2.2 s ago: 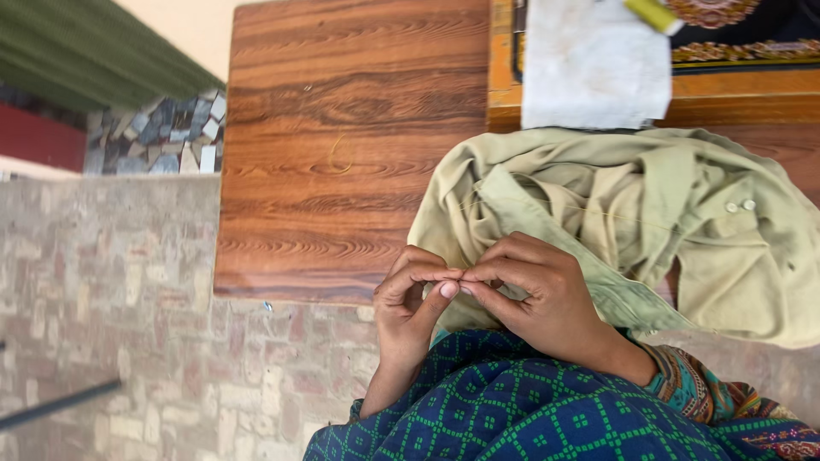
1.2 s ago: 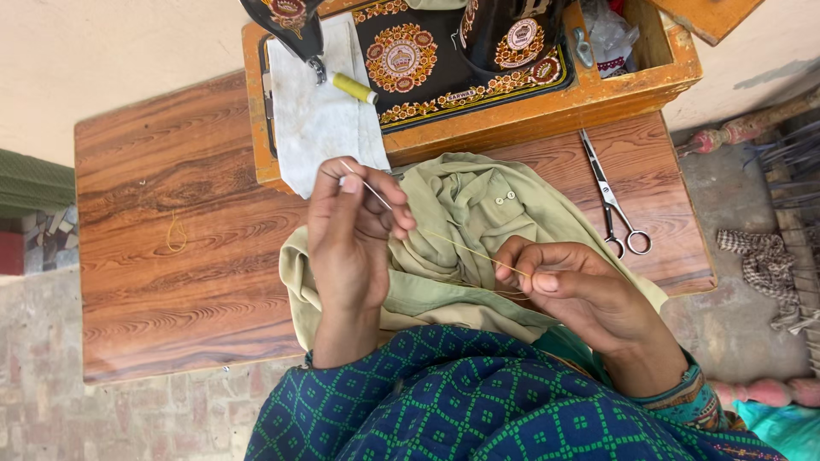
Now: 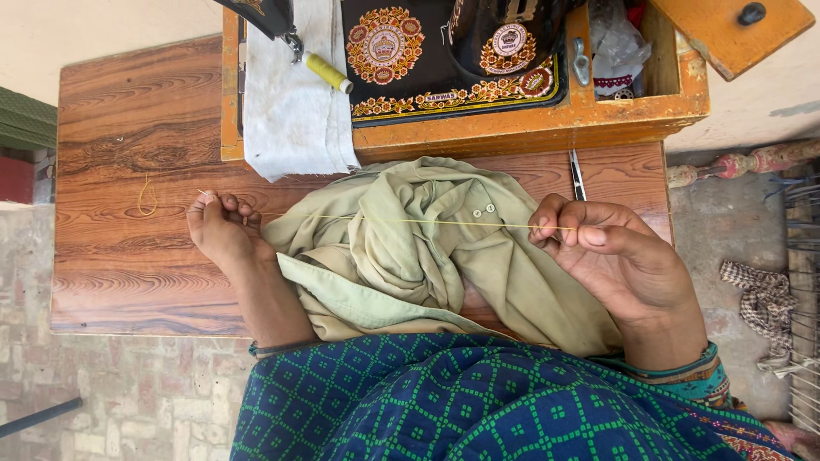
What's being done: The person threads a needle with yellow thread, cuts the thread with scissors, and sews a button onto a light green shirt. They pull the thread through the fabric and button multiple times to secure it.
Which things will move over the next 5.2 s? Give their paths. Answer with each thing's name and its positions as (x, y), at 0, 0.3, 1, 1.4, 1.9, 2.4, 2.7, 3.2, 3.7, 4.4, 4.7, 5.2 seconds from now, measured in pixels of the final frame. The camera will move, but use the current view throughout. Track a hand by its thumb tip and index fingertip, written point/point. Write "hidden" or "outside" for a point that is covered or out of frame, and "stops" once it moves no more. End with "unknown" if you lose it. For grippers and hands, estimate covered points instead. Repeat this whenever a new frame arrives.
sewing needle: (210, 197) (211, 214) (180, 229) hidden hidden hidden hidden hidden hidden hidden hidden hidden
length of yellow thread: (416, 222) (412, 221) (413, 225) (452, 223) (512, 224) (482, 221) (481, 225) (481, 227) (484, 227) (481, 229) (476, 228) (459, 199)
left hand: (207, 195)/(210, 197) (206, 214)/(210, 213) (182, 233)/(176, 230) (180, 212)/(173, 208) (505, 240)/(512, 216) (471, 224)/(469, 219) (470, 228)/(467, 223) (473, 230)/(470, 225) (474, 232)/(472, 229) (471, 233)/(468, 230) (470, 232)/(467, 229) (374, 177)/(395, 163)
right hand: (592, 237)/(572, 244) (597, 223)/(580, 234) (611, 222)/(593, 231) (606, 224)/(586, 232) (523, 236)/(510, 236) (523, 238)/(526, 209) (494, 240)/(495, 223) (490, 233)/(490, 220) (495, 230)/(495, 223) (498, 237)/(504, 212) (480, 234)/(479, 218) (539, 234)/(531, 233)

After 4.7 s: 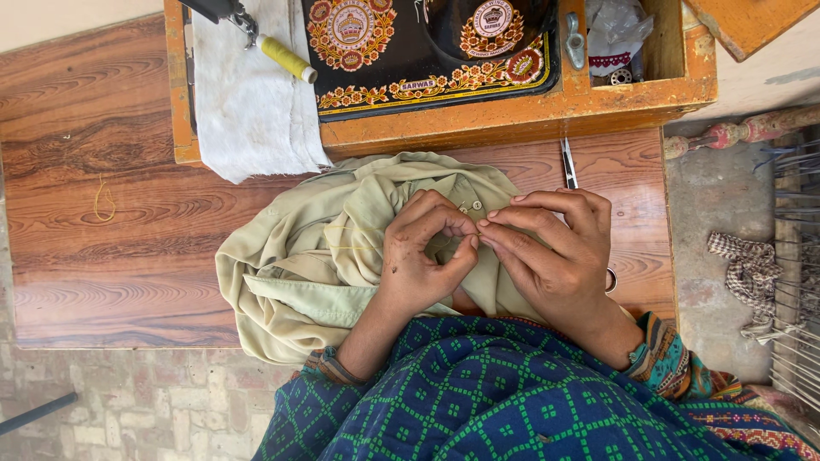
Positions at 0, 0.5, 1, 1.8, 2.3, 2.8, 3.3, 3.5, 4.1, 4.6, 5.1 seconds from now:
length of yellow thread: (478, 232) (458, 203) (513, 231) (506, 231) (508, 231) (501, 236) (502, 225) (504, 241) (519, 199) (518, 213) (530, 200)
left hand: (471, 235)/(468, 233) (360, 183)/(382, 166) (528, 262)/(531, 187) (491, 239)/(496, 224) (501, 236)/(502, 232) (496, 227)/(496, 227) (498, 232)/(498, 231) (500, 231)/(503, 229) (521, 216)/(520, 204) (516, 219)/(510, 214) (521, 222)/(524, 208)
right hand: (482, 239)/(481, 224) (548, 236)/(538, 235) (529, 243)/(523, 233) (561, 230)/(558, 212) (525, 247)/(515, 238) (505, 248)/(505, 232) (509, 233)/(513, 220) (505, 265)/(504, 256) (535, 206)/(522, 205) (528, 217)/(523, 219) (535, 212)/(534, 206)

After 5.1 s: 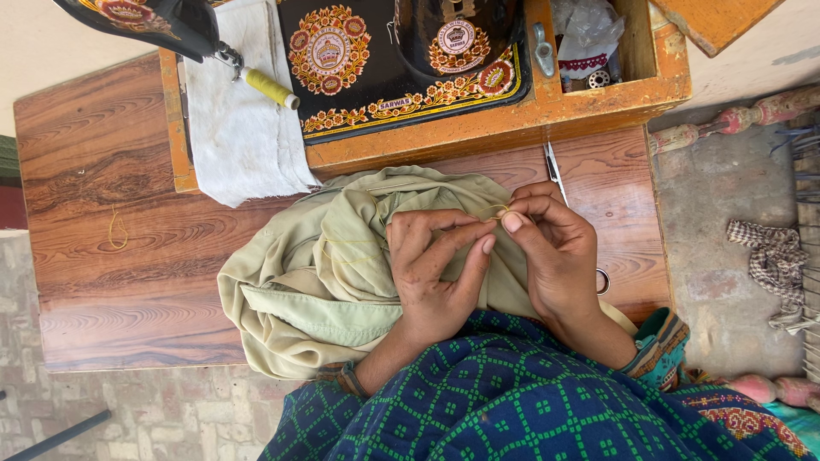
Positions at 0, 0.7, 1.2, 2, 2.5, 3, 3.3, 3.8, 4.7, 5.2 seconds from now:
length of yellow thread: (501, 213) (496, 212) (478, 211) (475, 229) (484, 236) (500, 236) (505, 244) (492, 253) (491, 248) (482, 232)
left hand: (490, 235)/(490, 222) (490, 234)/(489, 213) (476, 219)/(473, 212) (466, 233)/(465, 232) (473, 240)/(472, 237) (490, 247)/(491, 239) (489, 248)/(488, 242) (487, 258)/(486, 254) (463, 219)/(460, 221) (457, 211)/(457, 211)
right hand: (510, 223)/(509, 217) (503, 224)/(500, 216) (513, 235)/(483, 219) (481, 245)/(483, 224) (488, 242)/(493, 233) (515, 235)/(511, 229) (525, 256)/(523, 237) (494, 262)/(497, 245) (523, 257)/(528, 255) (521, 264)/(511, 257)

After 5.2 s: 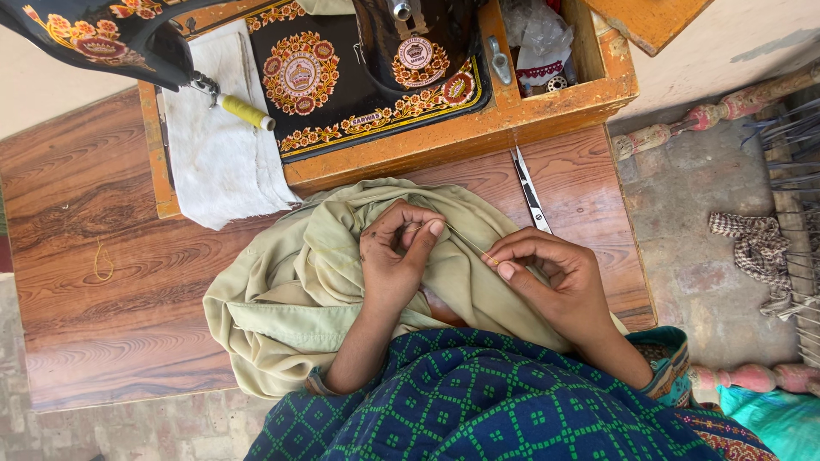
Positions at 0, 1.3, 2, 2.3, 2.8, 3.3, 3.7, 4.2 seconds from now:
length of yellow thread: (464, 241) (493, 260) (487, 259) (487, 262) (502, 226) (488, 237) (489, 202) (496, 226)
left hand: (439, 224)/(439, 223) (488, 265)/(486, 255) (474, 265)/(473, 260) (481, 264)/(480, 259) (500, 251)/(500, 240) (477, 237)/(476, 221) (506, 246)/(489, 226) (474, 236)/(464, 229)
right hand: (502, 268)/(492, 262) (506, 261)/(500, 261) (522, 252)/(513, 235) (495, 273)/(491, 258) (521, 223)/(507, 211) (508, 250)/(501, 247) (507, 217)/(495, 215) (500, 238)/(500, 231)

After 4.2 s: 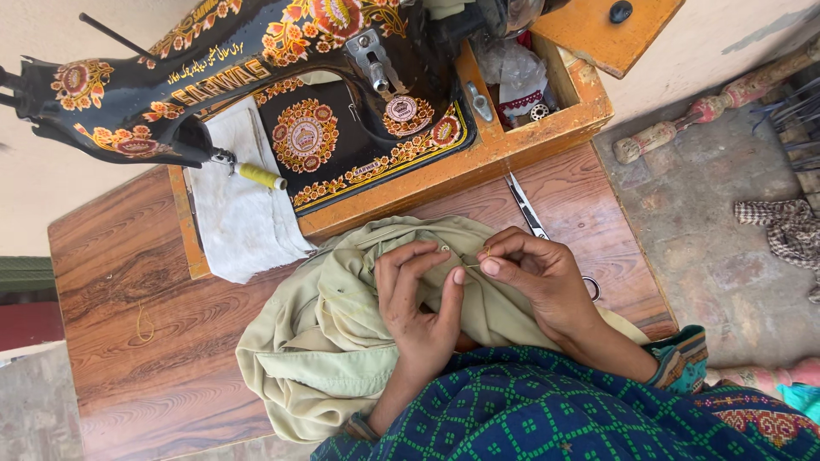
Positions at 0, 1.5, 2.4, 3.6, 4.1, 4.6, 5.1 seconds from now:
length of yellow thread: (480, 259) (453, 276) (474, 271) (456, 273) (463, 273) (455, 277) (468, 281)
left hand: (459, 270)/(448, 265) (454, 283)/(448, 278) (470, 288)/(471, 270) (456, 277)/(446, 269) (442, 269)/(435, 266) (436, 269)/(431, 266) (446, 298)/(459, 267)
right hand: (488, 269)/(487, 262) (472, 292)/(462, 275) (482, 270)/(476, 268) (463, 281)/(457, 264) (479, 279)/(486, 275) (484, 296)/(478, 292) (486, 294)/(476, 287)

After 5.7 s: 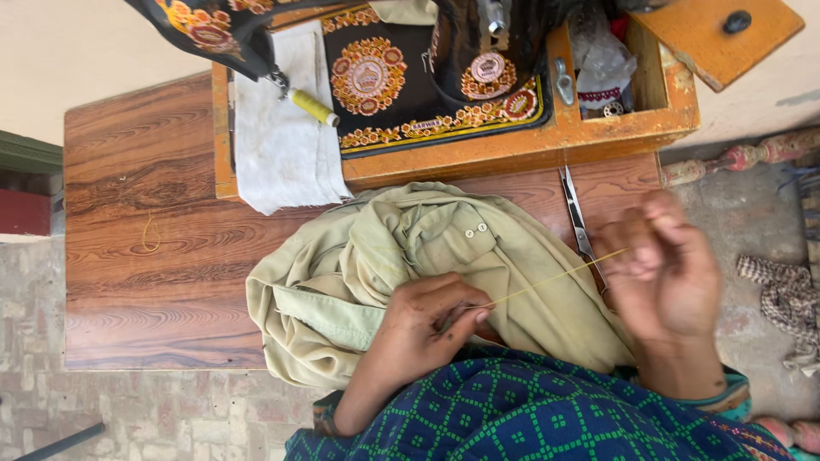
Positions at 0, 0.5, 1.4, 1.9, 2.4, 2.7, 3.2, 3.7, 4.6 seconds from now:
sewing needle: hidden hidden (510, 222) (564, 192) (540, 190) (534, 200) hidden hidden hidden
length of yellow thread: (551, 278) (545, 260) (508, 250) (514, 223) hidden hidden hidden hidden hidden
left hand: (482, 312)/(483, 305) (339, 279)/(340, 268) (488, 274)/(515, 256) (582, 84)/(608, 57) (579, 57)/(598, 33) (583, 52)/(599, 30) (594, 50)/(603, 32) (616, 58)/(621, 43) (304, 325)/(297, 315)
right hand: (664, 219)/(657, 228) (809, 219)/(800, 260) (516, 227)/(507, 226) (577, 177)/(577, 174) (538, 195)/(538, 192) (533, 206)/(532, 203) (525, 219)/(520, 207) (542, 206)/(543, 192) (461, 289)/(461, 282)

